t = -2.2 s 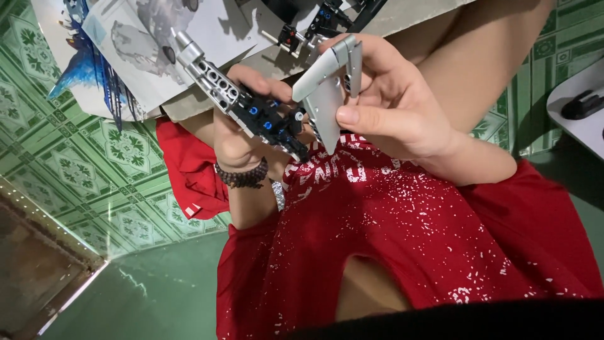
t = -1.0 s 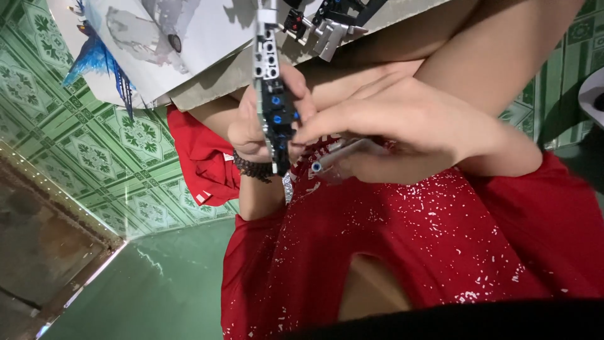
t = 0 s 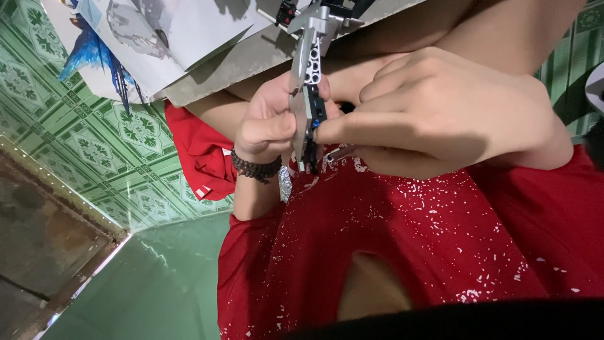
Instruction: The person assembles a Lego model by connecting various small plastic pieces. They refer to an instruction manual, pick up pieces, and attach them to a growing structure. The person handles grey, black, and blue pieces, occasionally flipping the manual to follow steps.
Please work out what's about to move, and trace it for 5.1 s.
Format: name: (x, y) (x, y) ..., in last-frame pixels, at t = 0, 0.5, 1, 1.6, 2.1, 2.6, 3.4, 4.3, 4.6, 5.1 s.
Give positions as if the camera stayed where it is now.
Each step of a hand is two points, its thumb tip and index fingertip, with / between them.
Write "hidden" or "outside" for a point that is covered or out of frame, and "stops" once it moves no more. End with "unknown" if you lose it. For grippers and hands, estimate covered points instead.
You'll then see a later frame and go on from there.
silver and black Lego hood assembly: (308, 93) (295, 85) (305, 83) (319, 89) (269, 87) (277, 78) (281, 72) (271, 70) (275, 72) (279, 72)
silver curved Lego panel: (340, 153) (356, 150) (364, 157) (362, 147) (378, 81) (369, 53) (377, 60) (377, 54) (380, 51) (385, 51)
left hand: (293, 122)/(323, 89) (285, 110)/(313, 75) (297, 112)/(321, 77) (307, 120)/(332, 85) (289, 122)/(287, 72) (296, 111)/(293, 62) (294, 98)/(282, 42) (291, 102)/(275, 52) (293, 105)/(276, 58) (296, 104)/(285, 59)
right hand: (365, 142)/(326, 136) (381, 149)/(320, 122) (380, 159)/(329, 125) (397, 141)/(353, 126) (384, 82)/(374, 53) (377, 61)/(385, 17) (387, 77)/(364, 42) (384, 60)/(372, 29) (388, 61)/(372, 34) (391, 66)/(377, 31)

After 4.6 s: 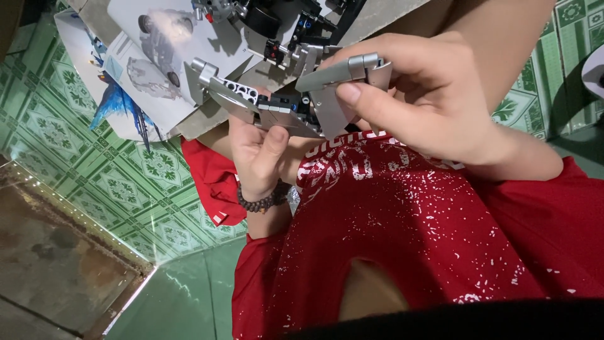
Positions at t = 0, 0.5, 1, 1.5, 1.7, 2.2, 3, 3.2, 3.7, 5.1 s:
silver and black Lego hood assembly: (262, 106) (265, 106) (270, 102) (272, 101) (272, 101) (274, 99) (268, 100) (273, 98) (272, 103) (256, 114)
silver curved Lego panel: (340, 85) (344, 84) (346, 82) (343, 85) (343, 85) (348, 85) (349, 98) (353, 98) (356, 103) (332, 109)
left hand: (281, 132)/(262, 93) (282, 132)/(269, 94) (283, 127)/(261, 80) (285, 126)/(262, 80) (284, 123)/(259, 81) (288, 124)/(257, 82) (287, 120)/(250, 79) (291, 118)/(258, 79) (292, 123)/(260, 82) (298, 124)/(232, 90)
right hand: (349, 92)/(330, 72) (352, 96)/(335, 69) (351, 91)/(332, 69) (350, 94)/(330, 77) (349, 94)/(328, 79) (351, 97)/(332, 72) (326, 112)/(318, 86) (331, 112)/(324, 86) (343, 115)/(325, 95) (312, 126)/(314, 103)

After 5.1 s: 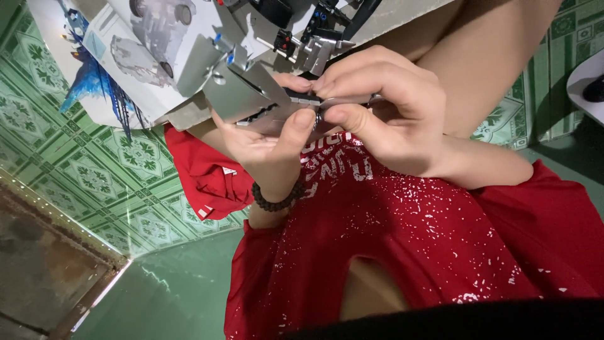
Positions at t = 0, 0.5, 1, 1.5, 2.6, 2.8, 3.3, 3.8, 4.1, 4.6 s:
silver and black Lego hood assembly: (262, 100) (262, 100) (264, 99) (257, 95) (258, 86) (262, 85) (283, 79) (290, 68) (292, 69) (285, 70)
silver curved Lego panel: (347, 100) (344, 101) (344, 101) (332, 105) (332, 69) (333, 70) (350, 31) (357, 31) (357, 31) (341, 25)
left hand: (307, 114)/(238, 72) (301, 114)/(229, 69) (302, 113)/(227, 68) (297, 110)/(225, 68) (275, 109)/(240, 74) (286, 104)/(257, 65) (237, 100)/(261, 76) (266, 96)/(257, 91) (271, 95)/(259, 81) (252, 99)/(250, 73)
right hand: (324, 116)/(329, 92) (319, 113)/(328, 89) (320, 111)/(327, 91) (308, 119)/(320, 90) (323, 107)/(322, 46) (325, 102)/(320, 59) (333, 71)/(337, 7) (326, 75)/(331, 16) (326, 77)/(329, 22) (334, 97)/(324, 15)

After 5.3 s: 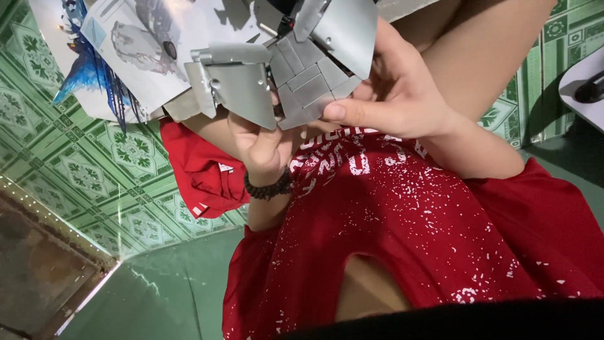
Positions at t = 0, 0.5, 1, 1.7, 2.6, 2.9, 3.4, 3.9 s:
silver and black Lego hood assembly: (285, 83) (279, 91) (276, 91) (268, 82) (277, 75) (277, 87) (289, 90) (287, 83)
silver curved Lego panel: (345, 33) (335, 37) (333, 37) (323, 42) (331, 28) (329, 27) (348, 32) (354, 35)
left hand: (278, 122)/(263, 99) (276, 125)/(254, 103) (280, 116)/(243, 103) (248, 117)/(258, 104) (260, 118)/(261, 83) (270, 124)/(252, 91) (280, 127)/(274, 104) (259, 122)/(235, 92)
right hand: (334, 115)/(330, 26) (329, 126)/(328, 27) (324, 123)/(326, 32) (318, 95)/(325, 66) (350, 71)/(336, 50) (374, 82)/(348, 37) (342, 91)/(326, 71) (337, 95)/(325, 46)

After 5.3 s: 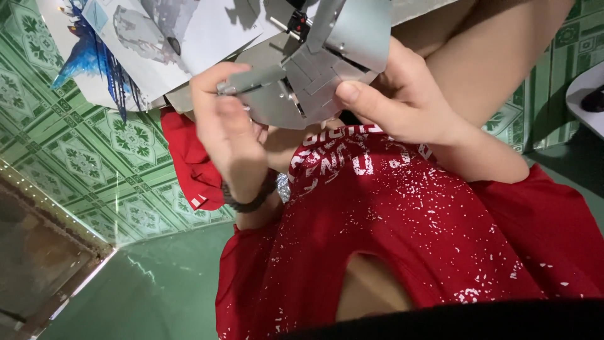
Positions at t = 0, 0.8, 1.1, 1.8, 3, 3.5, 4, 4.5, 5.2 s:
silver and black Lego hood assembly: (300, 83) (317, 80) (413, 35) (369, 31) (304, 4) outside outside outside outside
silver curved Lego panel: (361, 30) (379, 32) outside outside hidden hidden hidden hidden hidden
black Lego car chassis: (297, 15) (297, 15) (297, 15) (297, 15) (297, 15) (297, 15) (297, 15) (339, 6) (345, 1)
left hand: (224, 98)/(239, 67) (252, 102)/(229, 46) (246, 74)/(238, 49) (387, 91)/outside (316, 39)/outside (295, 2)/outside unknown
right hand: (347, 91)/(330, 46) (362, 86)/(352, 38) (452, 31)/outside (399, 26)/outside unknown

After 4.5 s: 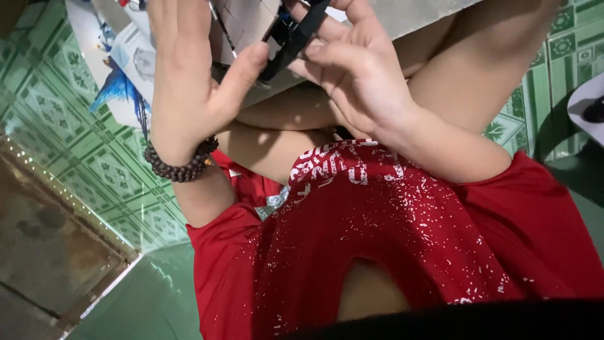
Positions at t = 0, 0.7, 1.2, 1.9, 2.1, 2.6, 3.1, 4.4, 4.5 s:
silver and black Lego hood assembly: (241, 24) (240, 20) (241, 31) (240, 34) (245, 35) (242, 34) (240, 46) (255, 48) (252, 49)
black Lego car chassis: (288, 33) (275, 32) (280, 35) (272, 41) (275, 40) (267, 45) (270, 49) (279, 54) (276, 55)
left hand: (266, 46)/outside (256, 45)/outside (255, 59)/outside (246, 56)/outside (257, 52)/outside (265, 69)/outside (258, 55)/(204, 10) (271, 86)/(231, 24) (270, 84)/(227, 25)
right hand: (316, 56)/outside (316, 74)/outside (315, 78)/outside (316, 74)/outside (316, 75)/outside (314, 76)/outside (310, 85)/outside (314, 73)/outside (315, 73)/outside

